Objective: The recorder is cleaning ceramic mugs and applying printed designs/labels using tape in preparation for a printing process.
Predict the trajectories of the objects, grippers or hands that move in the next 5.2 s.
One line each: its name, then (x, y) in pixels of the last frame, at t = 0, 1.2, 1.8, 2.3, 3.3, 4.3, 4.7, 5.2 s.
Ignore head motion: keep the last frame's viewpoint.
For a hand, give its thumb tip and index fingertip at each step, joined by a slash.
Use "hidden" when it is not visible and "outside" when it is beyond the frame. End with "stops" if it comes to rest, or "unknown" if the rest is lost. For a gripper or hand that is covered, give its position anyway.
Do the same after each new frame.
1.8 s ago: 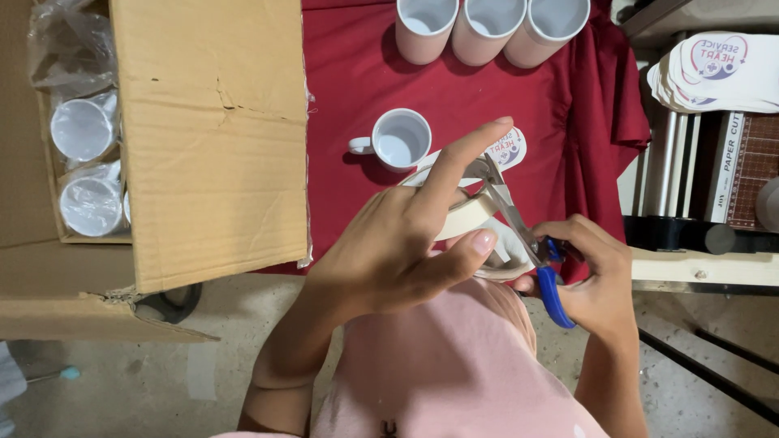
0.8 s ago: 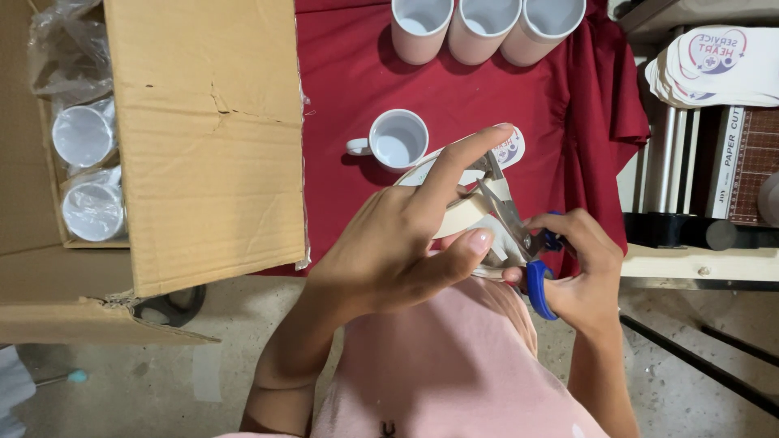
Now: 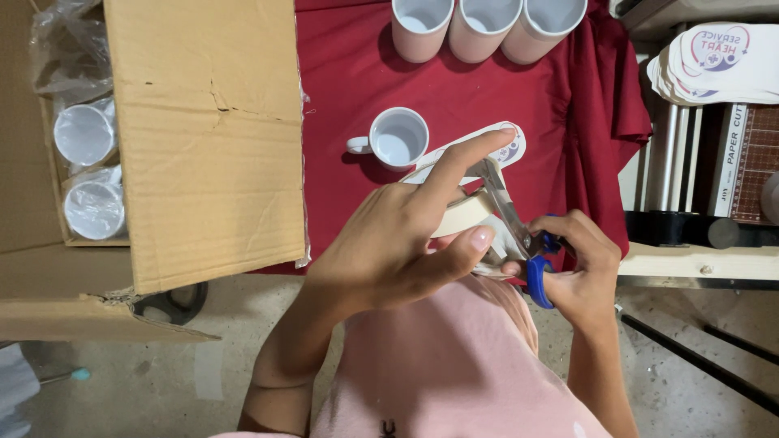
blue-handled scissors: (521, 234) (635, 221) (646, 221) (588, 218) (544, 226) (532, 223) (557, 208) (562, 173)
roll of masking tape: (463, 207) (487, 188) (531, 200) stops
left hand: (487, 232)/(497, 129) (485, 207)/(494, 119) (534, 176)/(532, 157) (495, 149)/(499, 132) (506, 189)/(524, 155) (521, 159)/(522, 147) (436, 107)/(460, 91) (312, 144)/(324, 100)
right hand: (501, 264)/(532, 227) (575, 245)/(599, 216) (599, 233)/(611, 211) (578, 230)/(615, 208) (559, 253)/(567, 210) (545, 250)/(554, 208) (552, 234)/(572, 201) (557, 206)/(585, 185)

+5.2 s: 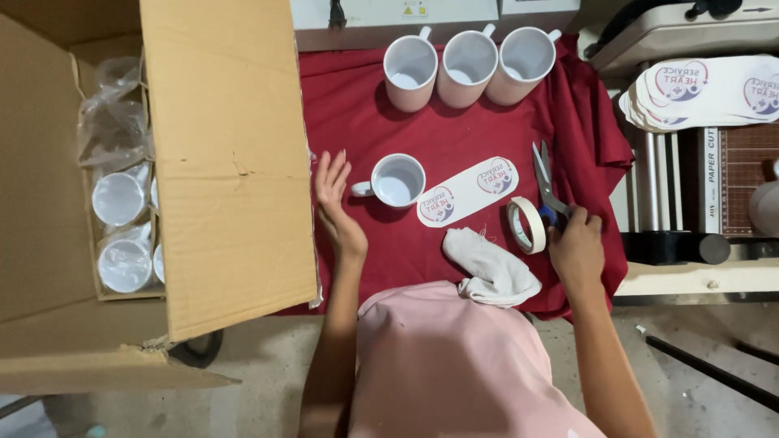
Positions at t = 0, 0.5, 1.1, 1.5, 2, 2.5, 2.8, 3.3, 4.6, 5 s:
blue-handled scissors: (550, 200) (490, 195) stops
white ceramic mug: (397, 181) (397, 181) (393, 183) (400, 171) (410, 193) (402, 220) (403, 222) (423, 217) (433, 206) (470, 207)
printed paper label: (467, 192) (467, 192) (447, 200) (445, 199) (452, 198) (470, 167) (432, 222) (430, 232) (434, 224) (480, 220)
left hand: (318, 196)/(327, 157) (319, 172)/(345, 149) (350, 158)/(343, 152) (349, 154)/(350, 159) (356, 154)/(371, 154) (358, 151)/(390, 143) (374, 152)/(403, 142) (388, 146)/(420, 143) (375, 159)/(395, 155) (359, 163)/(383, 155)
right hand: (550, 230)/(573, 208) (555, 203)/(559, 192) (492, 188)/(507, 156) (494, 178)/(508, 167) (483, 194)/(499, 175) (520, 168)/(525, 163) (445, 287)/(453, 270) (434, 257)/(462, 214) (443, 255)/(466, 181) (497, 241)/(480, 210)

